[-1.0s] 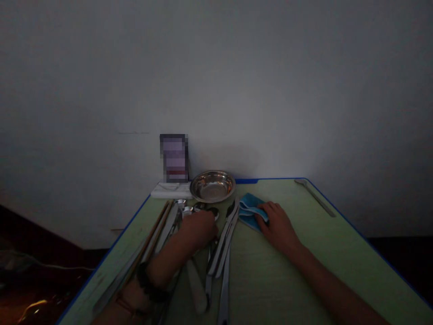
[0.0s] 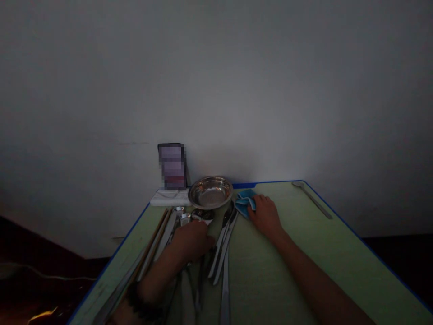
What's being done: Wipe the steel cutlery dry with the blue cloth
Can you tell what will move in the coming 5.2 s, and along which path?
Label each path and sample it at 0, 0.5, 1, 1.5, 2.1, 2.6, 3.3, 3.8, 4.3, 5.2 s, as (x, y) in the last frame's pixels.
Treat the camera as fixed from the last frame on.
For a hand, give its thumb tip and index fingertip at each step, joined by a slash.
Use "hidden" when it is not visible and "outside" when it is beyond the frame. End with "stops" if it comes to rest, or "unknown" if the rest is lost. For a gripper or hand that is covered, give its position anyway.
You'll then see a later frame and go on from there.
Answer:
blue cloth: (245, 202) (246, 203) (254, 181) (256, 194) (235, 181) (228, 173) (228, 202) (233, 183) (237, 167) (233, 168)
long steel spoon: hidden hidden (215, 178) (213, 190) (208, 186) (209, 194) (207, 195) (208, 184) (210, 185) (212, 189)
left hand: (211, 237)/(207, 231) (202, 239)/(195, 251) (214, 186)/(214, 193) (209, 191)/(212, 197) (200, 191)/(205, 194) (199, 201)/(199, 208) (200, 198)/(202, 202) (202, 187)/(202, 192) (207, 193)/(201, 209) (211, 196)/(201, 215)
right hand: (250, 206)/(251, 202) (250, 206)/(251, 203) (259, 168)/(259, 171) (261, 157)/(267, 174) (245, 157)/(252, 168) (237, 158)/(243, 168) (227, 193)/(225, 183) (237, 172)/(237, 180) (242, 161)/(242, 158) (239, 163)/(233, 157)

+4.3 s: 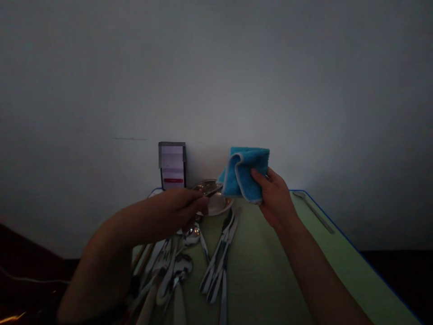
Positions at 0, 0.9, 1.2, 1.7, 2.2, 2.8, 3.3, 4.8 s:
blue cloth: (245, 173) (240, 174) (244, 172) (242, 179) (251, 199) (249, 214) (263, 165) (266, 164)
long steel spoon: (215, 191) (217, 196) (219, 197) (215, 186) (217, 197) (219, 202) (224, 185) hidden
left hand: (212, 201)/(203, 218) (217, 205)/(204, 225) (218, 207)/(207, 226) (213, 191)/(204, 205) (206, 202)/(196, 215) (213, 201)/(192, 218) (214, 187)/(204, 205) unknown
right hand: (251, 168)/(250, 164) (247, 169)/(240, 162) (251, 165)/(241, 162) (247, 176)/(245, 170) (251, 197)/(245, 194) (246, 214)/(237, 210) (276, 158)/(268, 159) (282, 157)/(270, 159)

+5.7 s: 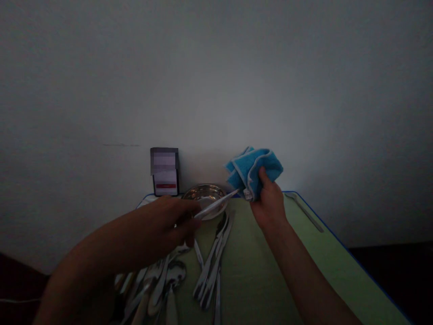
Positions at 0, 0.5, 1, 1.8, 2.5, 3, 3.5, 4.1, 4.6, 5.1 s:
blue cloth: (254, 172) (259, 169) (224, 181) (256, 173) (264, 167) (263, 172) (263, 167) (259, 209) (255, 207) (257, 211)
long steel spoon: (225, 199) (227, 200) (208, 200) (219, 190) (233, 199) (237, 196) (235, 199) (219, 199) stops
left hand: (204, 222)/(201, 235) (201, 227)/(199, 243) (192, 220)/(183, 234) (198, 205)/(193, 216) (227, 223)/(213, 240) (218, 225)/(214, 218) (215, 229)/(205, 235) (188, 200)/(184, 211) unknown
right hand: (260, 166)/(256, 164) (268, 164)/(261, 162) (234, 176)/(231, 174) (259, 170)/(258, 162) (271, 162)/(266, 158) (266, 167)/(263, 159) (270, 162)/(265, 157) (257, 204)/(254, 207) (255, 194)/(255, 202) (255, 203)/(250, 206)

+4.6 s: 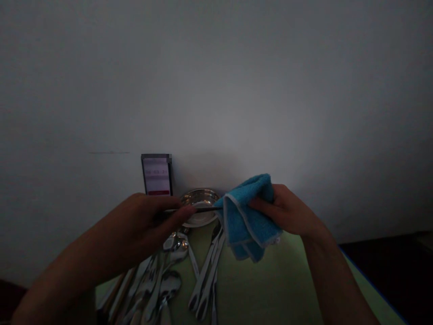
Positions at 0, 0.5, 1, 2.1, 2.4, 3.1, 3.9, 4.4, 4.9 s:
blue cloth: (248, 215) (250, 218) (248, 217) (250, 214) (246, 210) (241, 196) (235, 192) (244, 221) (245, 218)
long steel spoon: (213, 208) (214, 209) (213, 209) (209, 207) (209, 204) (206, 199) (212, 200) (205, 211) (208, 207)
right hand: (248, 201)/(248, 209) (247, 210)/(244, 212) (243, 212)/(241, 210) (252, 212)/(241, 201) (247, 212)/(239, 200) (247, 180)/(257, 199) (242, 178)/(233, 179) (247, 225)/(232, 201) (254, 205)/(237, 189)

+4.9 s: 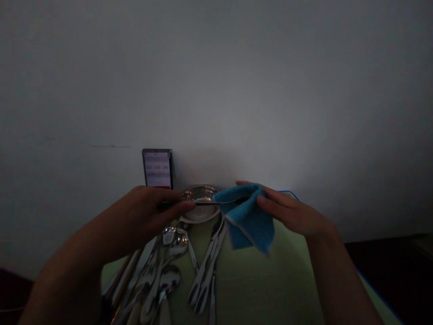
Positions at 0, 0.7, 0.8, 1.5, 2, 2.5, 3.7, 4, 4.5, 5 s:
blue cloth: (246, 215) (246, 216) (248, 212) (249, 224) (246, 226) (249, 220) (249, 214) (256, 216) (254, 206) (249, 201)
long steel spoon: (209, 203) (214, 205) (214, 203) (213, 205) (210, 205) (214, 203) (216, 202) (219, 204) (218, 197) (214, 197)
left hand: (195, 207)/(190, 218) (199, 208)/(188, 220) (200, 206)/(192, 217) (198, 206)/(189, 219) (195, 202)/(182, 216) (204, 207)/(185, 218) (204, 206)/(200, 214) (203, 207)/(195, 214) (204, 198)/(204, 203) (200, 200)/(199, 203)
right hand: (255, 201)/(238, 186) (239, 211)/(240, 206) (240, 205)/(243, 203) (238, 206)/(241, 212) (237, 206)/(238, 214) (234, 204)/(243, 206) (242, 199)/(235, 193) (249, 206)/(242, 197) (252, 202)/(241, 189) (253, 205)/(237, 187)

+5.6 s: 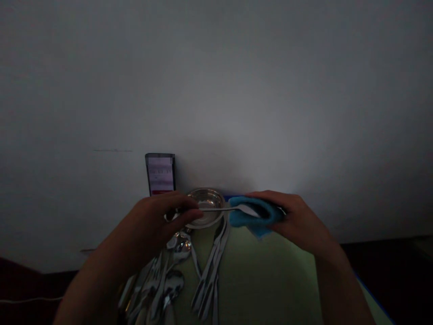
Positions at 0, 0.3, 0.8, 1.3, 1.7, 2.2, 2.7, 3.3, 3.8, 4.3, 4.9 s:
blue cloth: (254, 214) (257, 222) (256, 223) (256, 225) (248, 232) (249, 227) (245, 238) (251, 238) (248, 239) (258, 239) (250, 236)
long steel spoon: (219, 209) (219, 215) (219, 212) (219, 213) (217, 226) (214, 218) (213, 223) (218, 222) (215, 219) stops
left hand: (202, 212)/(198, 215) (204, 217)/(198, 225) (203, 215)/(197, 224) (207, 215)/(198, 222) (208, 224)/(197, 238) (201, 220)/(193, 230) (200, 221)/(190, 232) (205, 220)/(195, 230) (200, 218)/(192, 228) (198, 217)/(189, 229) (203, 219)/(195, 228)
right hand: (257, 219)/(244, 198) (256, 213)/(245, 200) (251, 212)/(245, 208) (251, 210)/(250, 214) (243, 221)/(236, 215) (245, 216)/(247, 206) (246, 226)/(228, 210) (238, 226)/(242, 225) (242, 218)/(235, 217) (249, 223)/(243, 214) (240, 218)/(247, 220)

